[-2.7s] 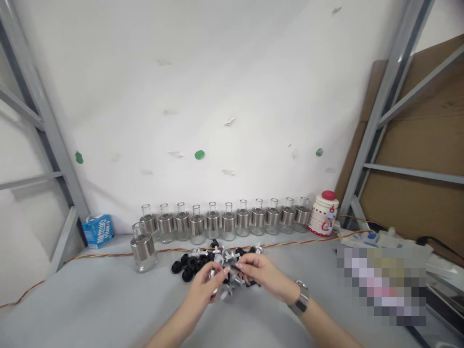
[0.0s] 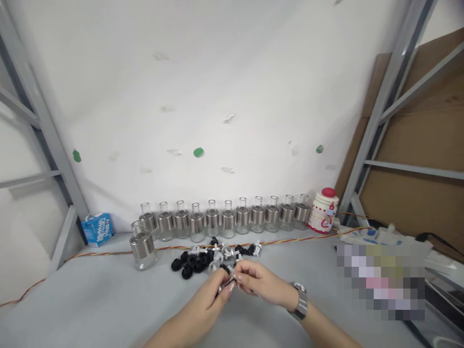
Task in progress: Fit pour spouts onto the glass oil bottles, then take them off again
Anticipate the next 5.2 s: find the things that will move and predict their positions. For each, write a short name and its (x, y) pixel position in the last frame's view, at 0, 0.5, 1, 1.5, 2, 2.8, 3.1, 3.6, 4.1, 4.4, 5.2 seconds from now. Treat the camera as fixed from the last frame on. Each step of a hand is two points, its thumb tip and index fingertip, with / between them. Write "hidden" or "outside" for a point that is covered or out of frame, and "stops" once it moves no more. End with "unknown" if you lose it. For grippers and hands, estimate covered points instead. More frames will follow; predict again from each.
glass oil bottle with steel sleeve: (143, 248) (143, 248) (143, 248) (143, 248) (143, 248) (143, 248) (143, 248) (143, 248) (143, 248) (141, 239) (228, 298)
silver pour spout with black stopper: (225, 286) (228, 287) (226, 295) (224, 294) (226, 296) (226, 297) (224, 295) (209, 290) (219, 284) (237, 254) (247, 248)
left hand: (232, 286)/(234, 293) (233, 283)/(236, 294) (232, 278)/(232, 287) (224, 269)/(233, 280) (227, 274)/(234, 286) (229, 277)/(231, 286) (229, 277)/(227, 284) (224, 268)/(210, 287) (214, 256)/(222, 261) (156, 233)/(123, 230) (241, 312)/(239, 274)
right hand: (236, 273)/(240, 284) (232, 275)/(246, 285) (234, 273)/(245, 287) (233, 272)/(240, 288) (233, 273)/(242, 289) (234, 273)/(241, 289) (234, 274)/(238, 289) (236, 270)/(227, 275) (228, 278)/(225, 277) (247, 246)/(242, 254) (250, 246)/(252, 250)

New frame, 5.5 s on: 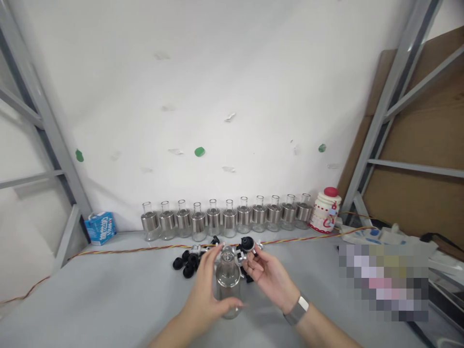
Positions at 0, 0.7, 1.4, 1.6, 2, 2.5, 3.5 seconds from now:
glass oil bottle with steel sleeve: (228, 283) (226, 275) (228, 288) (227, 287) (224, 284) (224, 285) (222, 300)
silver pour spout with black stopper: (249, 246) (238, 295) (236, 251) (235, 252) (220, 250) (216, 260) (220, 263)
left hand: (238, 296)/(222, 248) (234, 294)/(227, 293) (216, 269)/(211, 253) (222, 278)/(215, 256) (231, 286)/(222, 257) (231, 285)/(220, 251) (227, 272)/(227, 247)
right hand: (252, 244)/(255, 247) (251, 294)/(260, 331) (248, 243)/(248, 246) (240, 235)/(236, 242) (230, 234)/(224, 239) (228, 245)/(216, 249) (254, 234)/(246, 232)

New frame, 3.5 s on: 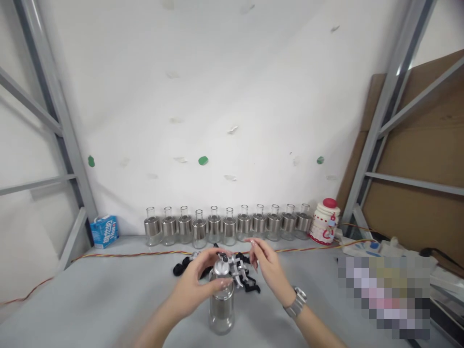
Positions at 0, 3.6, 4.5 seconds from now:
glass oil bottle with steel sleeve: (222, 303) (136, 231) (136, 231)
glass oil bottle with steel sleeve: (259, 223) (259, 218) (161, 245)
silver pour spout with black stopper: (221, 266) (132, 210) (132, 210)
left hand: (226, 277)/(227, 253) (206, 260)/(205, 248) (172, 249)/(157, 243)
right hand: (253, 242)/(246, 239) (254, 216)/(258, 213) (230, 287)/(227, 287)

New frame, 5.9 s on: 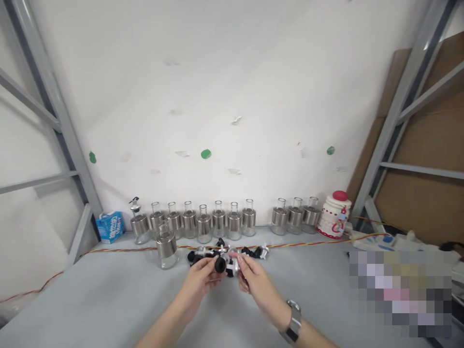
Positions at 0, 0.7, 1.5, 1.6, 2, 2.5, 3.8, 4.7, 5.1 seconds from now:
black spout stopper: (220, 265) (221, 270) (222, 276) (223, 277) (220, 279) (220, 278) hidden hidden hidden
silver pour spout: (234, 266) (226, 273) (227, 276) (228, 276) (225, 280) (224, 278) (221, 281) (231, 270) (222, 257)
right hand: (237, 257)/(229, 259) (232, 272)/(228, 267) (237, 277)/(234, 292) (239, 279)/(232, 289) (237, 286)/(227, 296) (231, 278)/(231, 289) (227, 281)/(228, 290) (240, 251)/(242, 274) (261, 265)/(253, 264)

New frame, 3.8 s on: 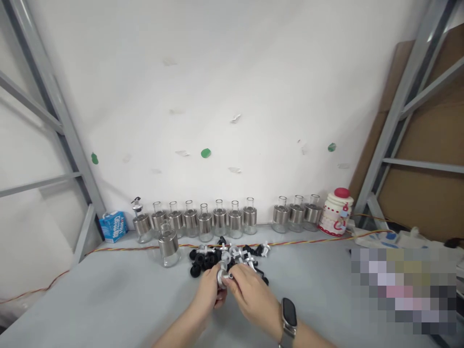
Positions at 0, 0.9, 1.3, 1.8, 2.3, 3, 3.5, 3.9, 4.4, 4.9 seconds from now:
silver pour spout: (222, 278) (232, 268) (223, 255) (222, 255) (223, 255) (234, 273) (235, 272) (234, 272) (232, 274) (228, 263)
left hand: (222, 258)/(223, 279) (233, 276)/(235, 258) (228, 261)/(227, 258) (225, 259)/(226, 258) (227, 260)/(228, 260) (238, 282)/(237, 268) (237, 284)/(237, 266) (236, 282)/(236, 265) (235, 280)/(236, 268) (233, 270)/(230, 260)
right hand: (228, 278)/(229, 287) (241, 249)/(243, 271) (262, 263)/(254, 262) (259, 279)/(253, 276) (258, 271)/(254, 271) (240, 257)/(239, 257) (240, 259)/(239, 259) (243, 257)/(237, 265) (242, 259)/(236, 271) (275, 285)/(267, 277)

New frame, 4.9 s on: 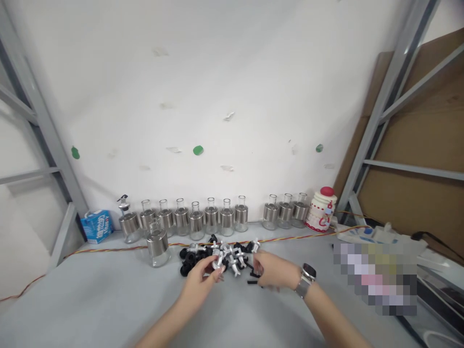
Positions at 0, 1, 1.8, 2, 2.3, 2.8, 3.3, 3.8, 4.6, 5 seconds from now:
silver pour spout: (219, 261) (219, 261) (213, 270) (213, 271) (210, 273) (214, 274) (221, 279) (221, 282) (220, 279) (218, 290)
black spout lever: hidden (252, 264) (231, 264) (230, 266) (227, 263) (228, 270) (227, 274) (225, 280) hidden hidden
left hand: (223, 268)/(220, 258) (221, 268)/(219, 259) (228, 270)/(223, 270) (228, 271)/(222, 275) (226, 273)/(221, 275) (230, 279)/(221, 272) (229, 281)/(229, 283) (230, 283)/(228, 287) (223, 273)/(229, 279) (225, 270)/(227, 282)
right hand: (264, 280)/(257, 273) (258, 274)/(254, 274) (234, 265)/(234, 261) (233, 269)/(232, 263) (229, 257)/(229, 267) (230, 260)/(235, 271) (231, 264)/(236, 273) (231, 266)/(237, 278) (227, 264)/(233, 276) (228, 268)/(234, 280)

